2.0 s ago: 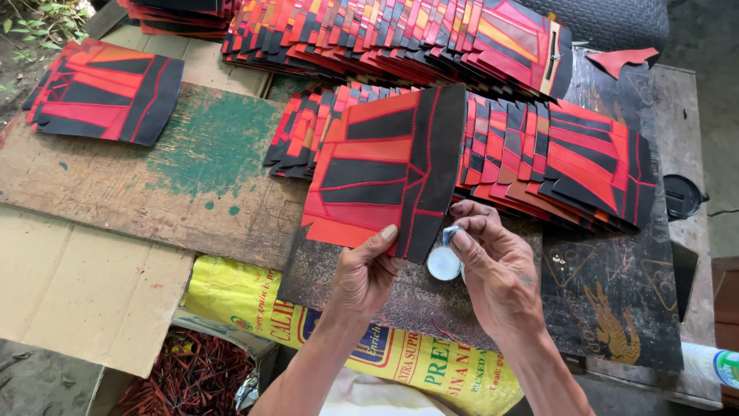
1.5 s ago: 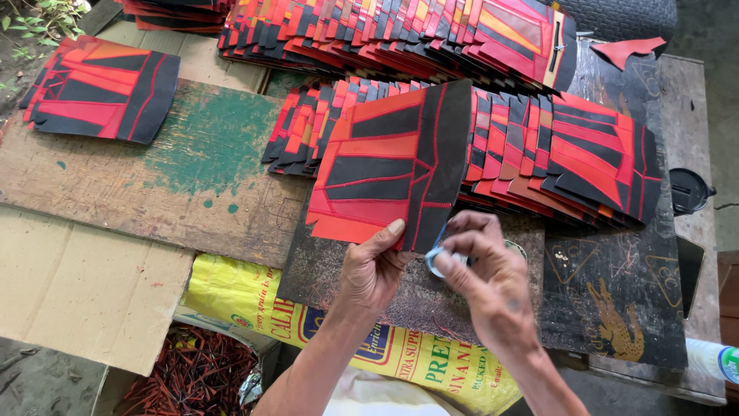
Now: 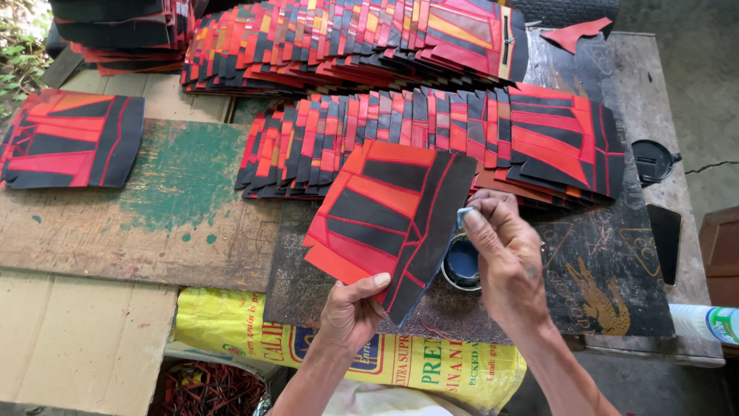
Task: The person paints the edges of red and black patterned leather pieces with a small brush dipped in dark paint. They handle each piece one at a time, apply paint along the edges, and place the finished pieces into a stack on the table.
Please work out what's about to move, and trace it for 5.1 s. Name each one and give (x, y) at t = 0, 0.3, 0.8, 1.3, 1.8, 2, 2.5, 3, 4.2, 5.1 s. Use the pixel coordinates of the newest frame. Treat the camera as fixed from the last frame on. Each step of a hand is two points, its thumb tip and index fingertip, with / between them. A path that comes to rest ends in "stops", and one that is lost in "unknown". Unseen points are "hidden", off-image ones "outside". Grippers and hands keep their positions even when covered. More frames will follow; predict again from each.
small blue paint applicator: (463, 216) (479, 203) (494, 195) (448, 252) (501, 226) (505, 229) (525, 237) (513, 238) (498, 255) hidden
red and black patchwork leather piece: (388, 225) (393, 232) (391, 235) (384, 231) (196, 169) outside (40, 123) (69, 139) (78, 143) (78, 143)
red and black patchwork leather piece: hidden hidden hidden hidden hidden hidden hidden hidden (250, 154) (275, 166)
left hand: (380, 277)/(383, 255) (378, 285)/(380, 259) (371, 290)/(374, 260) (370, 285)/(373, 258) (225, 251)/(201, 202) (31, 149)/outside (73, 144)/(64, 138) (75, 174)/(32, 169) (246, 156)/(246, 161) (183, 177)/(190, 176)
right hand: (469, 225)/(461, 220) (485, 208)/(478, 204) (507, 200)/(499, 188) (455, 256)/(444, 255) (509, 231)/(511, 223) (512, 232)/(514, 236) (526, 225)/(528, 233) (509, 227)/(514, 228) (504, 255)/(506, 254) (434, 262)/(426, 257)

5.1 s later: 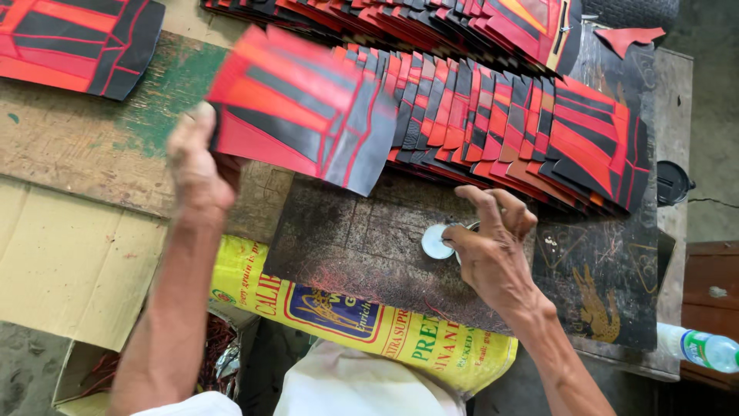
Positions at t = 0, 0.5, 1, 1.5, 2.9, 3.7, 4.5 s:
small blue paint applicator: hidden hidden hidden hidden (439, 248) (495, 200) (500, 208)
red and black patchwork leather piece: (303, 110) (317, 139) (325, 156) (339, 149) (391, 156) (412, 193) (410, 208)
left hand: (200, 101)/(208, 102) (283, 161)/(289, 148) (308, 184)/(305, 164) (342, 199)/(341, 178) (379, 212)/(392, 207) (383, 245)/(393, 236) (378, 256)/(388, 237)
right hand: (455, 245)/(449, 238) (453, 245)/(444, 240) (453, 245)/(445, 237) (447, 241)/(449, 231) (444, 257)/(445, 252) (497, 209)/(491, 207) (512, 206)/(506, 204)

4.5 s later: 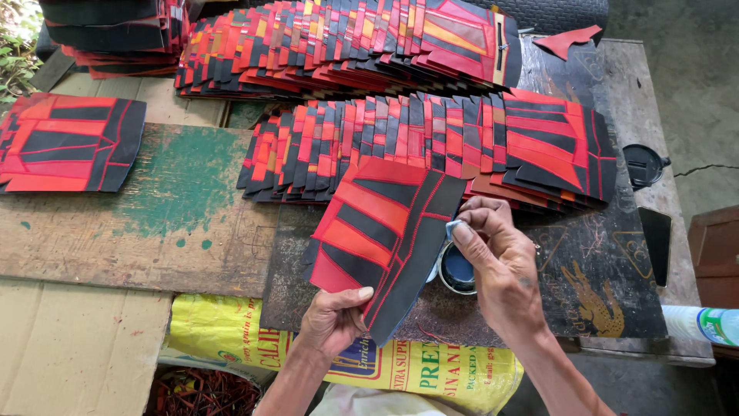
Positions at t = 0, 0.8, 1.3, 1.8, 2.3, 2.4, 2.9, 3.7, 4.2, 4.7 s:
small blue paint applicator: (454, 229) (475, 205) (431, 251) (441, 269) (475, 257) (483, 255) (487, 256) (473, 258) (460, 276) (456, 266)
red and black patchwork leather piece: (385, 240) (388, 246) (385, 213) (350, 177) (3, 112) (21, 120) (70, 144) (78, 147) stops
red and black patchwork leather piece: hidden hidden hidden hidden hidden hidden hidden hidden (259, 157) (238, 114)
left hand: (362, 291)/(370, 271) (363, 294)/(373, 269) (367, 264)/(371, 257) (344, 232)/(353, 227) (29, 142)/(4, 132) (51, 150)/(32, 143) (73, 166)/(35, 165) (131, 191)/(117, 181) (256, 163)/(249, 167) (219, 119)/(217, 124)
right hand: (463, 225)/(460, 223) (486, 207)/(482, 199) (440, 254)/(434, 251) (444, 275)/(449, 267) (477, 257)/(486, 251) (486, 251)/(496, 247) (487, 251)/(499, 249) (477, 257)/(485, 251) (463, 275)/(470, 271) (459, 271)/(465, 263)

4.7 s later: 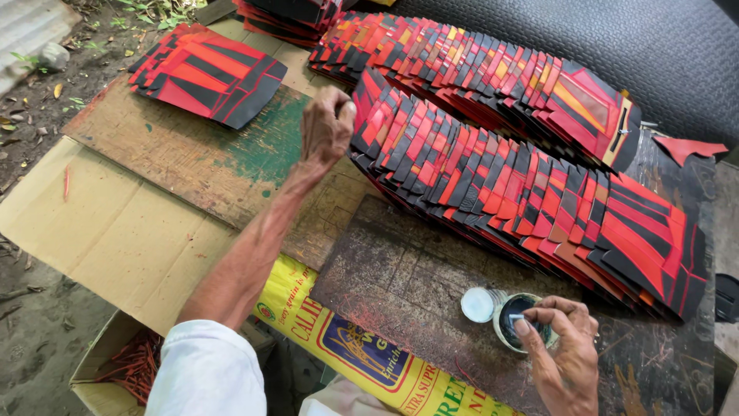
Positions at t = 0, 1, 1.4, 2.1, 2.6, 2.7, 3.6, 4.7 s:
small blue paint applicator: (516, 319) hidden hidden (501, 278) (497, 289) (476, 310) (516, 291) (581, 269)
red and black patchwork leather piece: (368, 102) (364, 198) (372, 200) (477, 211) (488, 214) (486, 210) (488, 246) (482, 277)
left hand: (351, 100)/(346, 103) (317, 213)/(324, 208) (353, 222)/(355, 209) (435, 259)/(444, 253) (447, 260)/(458, 252) (446, 255)/(457, 248) (441, 291)/(455, 284) (421, 316)/(438, 295)
right hand: (518, 325)/(526, 320) (494, 315)/(486, 301) (492, 312)/(489, 303) (512, 285)/(510, 281) (500, 299)/(499, 294) (487, 311)/(487, 306) (534, 290)/(532, 285) (592, 278)/(590, 267)

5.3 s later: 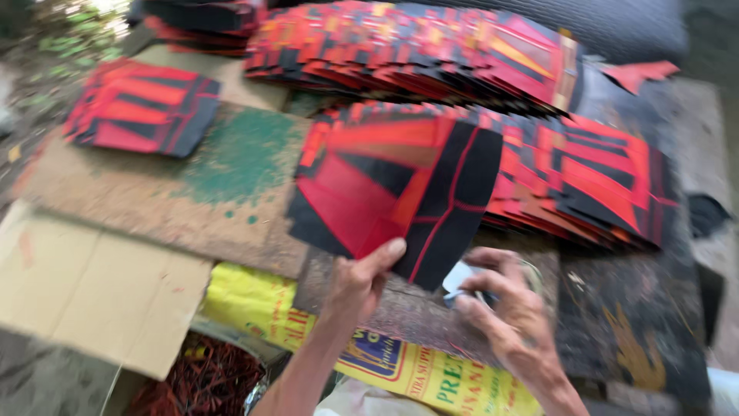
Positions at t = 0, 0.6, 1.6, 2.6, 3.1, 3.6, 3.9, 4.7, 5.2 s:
small blue paint applicator: (454, 297) (500, 272) (460, 268) hidden hidden hidden (452, 271) (455, 255) (458, 244)
red and black patchwork leather piece: (393, 191) (134, 100) (151, 111) stops
red and black patchwork leather piece: hidden hidden hidden hidden (312, 146) (317, 101) (235, 60) (337, 168) (404, 178)
left hand: (396, 242)/(390, 229) (150, 122)/(120, 102) (281, 169)/(282, 165) (278, 110)/(281, 116) (305, 143)/(305, 151) (310, 100)/(316, 108) (198, 25)/(205, 53) (335, 195)/(334, 179) (397, 232)/(404, 230)
right hand: (461, 302)/(466, 293) (503, 274)/(516, 271) (467, 277)/(463, 266) (475, 287)/(458, 271) (465, 285)/(455, 276) (460, 281)/(450, 273) (456, 279)/(455, 269) (462, 281)/(461, 277) (467, 248)/(465, 244)

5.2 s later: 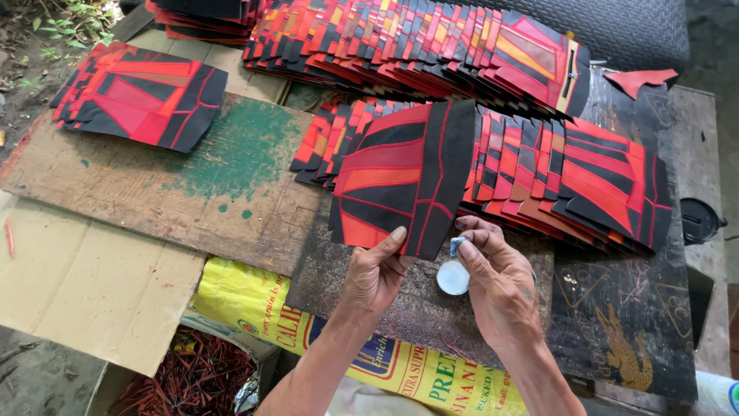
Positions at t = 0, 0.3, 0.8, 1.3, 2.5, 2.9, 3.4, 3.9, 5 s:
small blue paint applicator: (457, 245) (460, 244) (452, 258) (473, 238) (490, 239) (511, 226) (512, 224) (528, 217) (490, 275)
red and black patchwork leather piece: (404, 177) (414, 180) (414, 179) (424, 187) (432, 224) (431, 236) (429, 242) (432, 242) (145, 81)
left hand: (395, 231)/(402, 230) (403, 232)/(408, 223) (404, 230)/(409, 220) (408, 237)/(415, 231) (404, 272)/(412, 249) (400, 280)/(408, 256) (394, 285)/(403, 264) (395, 284)/(405, 260) (162, 110)/(140, 90)
right hand: (466, 250)/(464, 246) (469, 247)/(467, 241) (458, 262)/(457, 260) (478, 239)/(478, 237) (500, 239)/(496, 237) (517, 230)/(514, 228) (522, 231)/(518, 225) (542, 220)/(539, 215) (494, 275)/(502, 270)

